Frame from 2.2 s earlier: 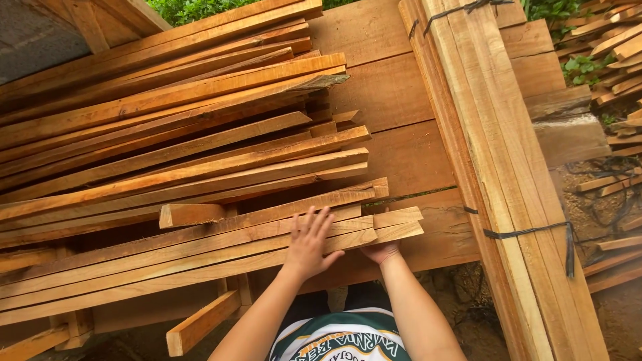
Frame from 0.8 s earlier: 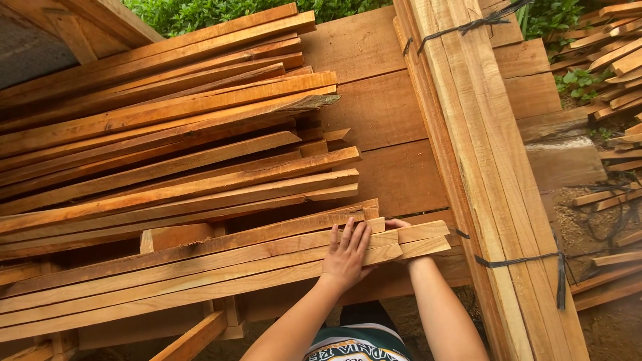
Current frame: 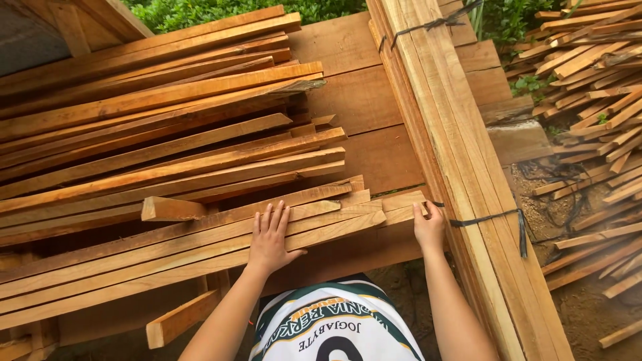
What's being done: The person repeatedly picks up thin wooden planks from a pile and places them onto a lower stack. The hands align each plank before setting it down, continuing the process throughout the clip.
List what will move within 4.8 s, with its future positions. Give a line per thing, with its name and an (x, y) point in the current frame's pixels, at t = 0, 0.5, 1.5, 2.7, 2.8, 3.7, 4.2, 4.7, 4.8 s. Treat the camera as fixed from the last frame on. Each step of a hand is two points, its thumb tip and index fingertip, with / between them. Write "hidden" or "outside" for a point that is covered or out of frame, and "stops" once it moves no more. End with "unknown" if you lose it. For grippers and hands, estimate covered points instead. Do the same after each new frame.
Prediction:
dark-edged wooden plank: (181, 230) (181, 230) (181, 230) (183, 232) (183, 232) (193, 221) stops
pale wooden plank with a pointed end: (191, 272) (189, 276) (172, 276) stops
left hand: (303, 255)/(289, 208) (306, 255)/(290, 208) (308, 249)/(288, 206) (307, 234)/(289, 206) (307, 235)/(290, 207) (318, 217)/(307, 196) stops
right hand: (412, 206)/(425, 202) (403, 207)/(416, 201) (371, 208)/(369, 195) (356, 172)/(359, 178) (357, 174)/(359, 179) (367, 203)/(380, 176) (375, 197)/(377, 171) (386, 164)/(375, 165) (369, 165)/(360, 172)

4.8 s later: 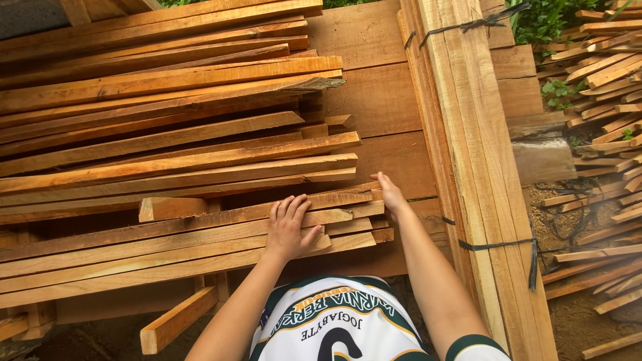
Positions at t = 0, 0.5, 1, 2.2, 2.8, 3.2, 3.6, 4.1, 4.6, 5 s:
dark-edged wooden plank: (191, 223) (193, 224) (190, 226) (190, 226) (190, 226) (190, 226) (190, 226) (190, 226) (190, 226) (179, 234)
right hand: (379, 173)/(368, 177) (378, 180)/(371, 181) (376, 217)/(384, 204) (380, 212)/(374, 208) (400, 187)/(383, 194) (388, 189)/(383, 191) (381, 189)/(373, 180) (382, 186)/(380, 182) (370, 196)/(374, 202) (376, 185)/(380, 195)

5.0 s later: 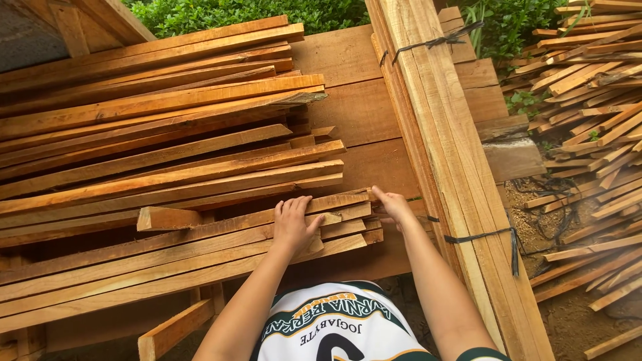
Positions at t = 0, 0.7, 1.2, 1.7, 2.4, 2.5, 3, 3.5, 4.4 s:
left hand: (323, 219)/(311, 199) (324, 233)/(310, 201) (325, 231)/(309, 201) (325, 230)/(310, 201) (326, 230)/(312, 202) (326, 231)/(312, 202) (325, 231)/(312, 202) (324, 230)/(310, 202) (323, 251)/(302, 207)
right hand: (374, 187)/(378, 199) (379, 179)/(367, 185) (372, 196)/(378, 199) (371, 214)/(380, 192) (368, 197)/(368, 188) (371, 197)/(373, 188) (370, 189)/(374, 191) (367, 190)/(367, 188) (364, 216)/(372, 220)

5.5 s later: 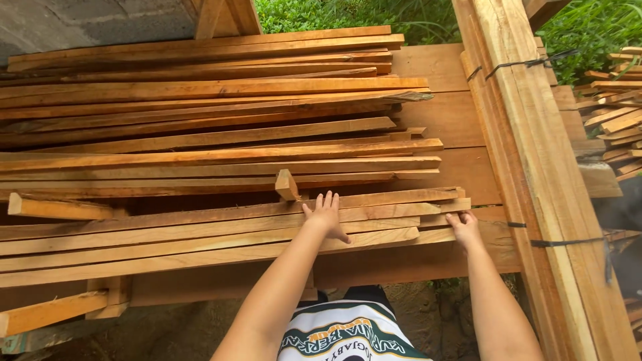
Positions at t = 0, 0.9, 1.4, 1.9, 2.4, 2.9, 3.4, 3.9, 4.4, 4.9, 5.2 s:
dark-edged wooden plank: (231, 213) (231, 213) (231, 213) (231, 213) (231, 213) (231, 213) (231, 213) (231, 213) (231, 213) (270, 214) (278, 213)
left hand: (352, 243)/(336, 195) (313, 254)/(314, 202) (315, 254)/(314, 202) (321, 257)/(314, 202) (315, 255)/(316, 201) (318, 252)/(319, 198) (401, 252)/(396, 200) (401, 254)/(396, 201) (411, 220)/(392, 191) (402, 203)/(390, 196) (402, 204)/(391, 199)
right hand: (445, 215)/(453, 216) (463, 212)/(469, 209) (435, 227)/(451, 229) (439, 223)/(453, 228) (456, 220)/(470, 222) (466, 212)/(468, 211) (455, 200)/(454, 190) (473, 181)/(453, 187) (460, 178)/(444, 184) (449, 192)/(444, 193) (447, 192)/(445, 193)

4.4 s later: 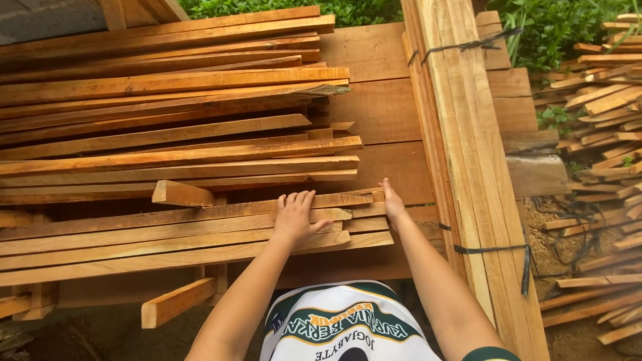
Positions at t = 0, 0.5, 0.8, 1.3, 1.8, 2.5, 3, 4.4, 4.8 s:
pale wooden plank with a tapered tip: (181, 231) (181, 231) (181, 231) (181, 231) (199, 221) (206, 223) (197, 226) stops
left hand: (330, 223)/(314, 192) (324, 205)/(315, 197) (325, 206)/(318, 200) (346, 201)/(339, 191) (345, 218)/(343, 205) (376, 213)/(373, 202) (326, 248)/(323, 218) (324, 242)/(326, 224) (333, 241)/(332, 225)
right hand: (386, 178)/(377, 184) (375, 193)/(379, 192) (372, 193)/(377, 192) (384, 182)/(373, 185) (393, 179)/(379, 176) (390, 180)/(373, 179) (391, 185)/(383, 182) (335, 224)/(341, 219) (322, 227)/(332, 221)

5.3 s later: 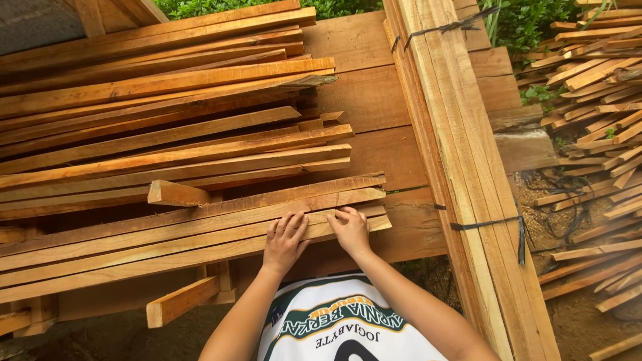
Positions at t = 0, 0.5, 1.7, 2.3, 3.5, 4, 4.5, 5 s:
pale thin wooden plank: (181, 244) (182, 247) (196, 241) stops
pale wooden plank with a pointed end: (171, 261) (171, 261) (186, 258) (187, 261) (197, 258) stops
left hand: (310, 241)/(308, 219) (320, 242)/(314, 213) (320, 239)/(317, 228) (325, 241)/(320, 227) (344, 245)/(343, 215) (345, 236)/(347, 221) (350, 235)/(353, 221) (343, 242)/(337, 197)
right hand: (327, 218)/(335, 214) (334, 214)/(349, 207) (350, 227)/(354, 221) (347, 233)/(355, 225) (376, 205)/(383, 208) (371, 210)/(375, 203) (380, 206)/(380, 201) (374, 171)/(366, 164)

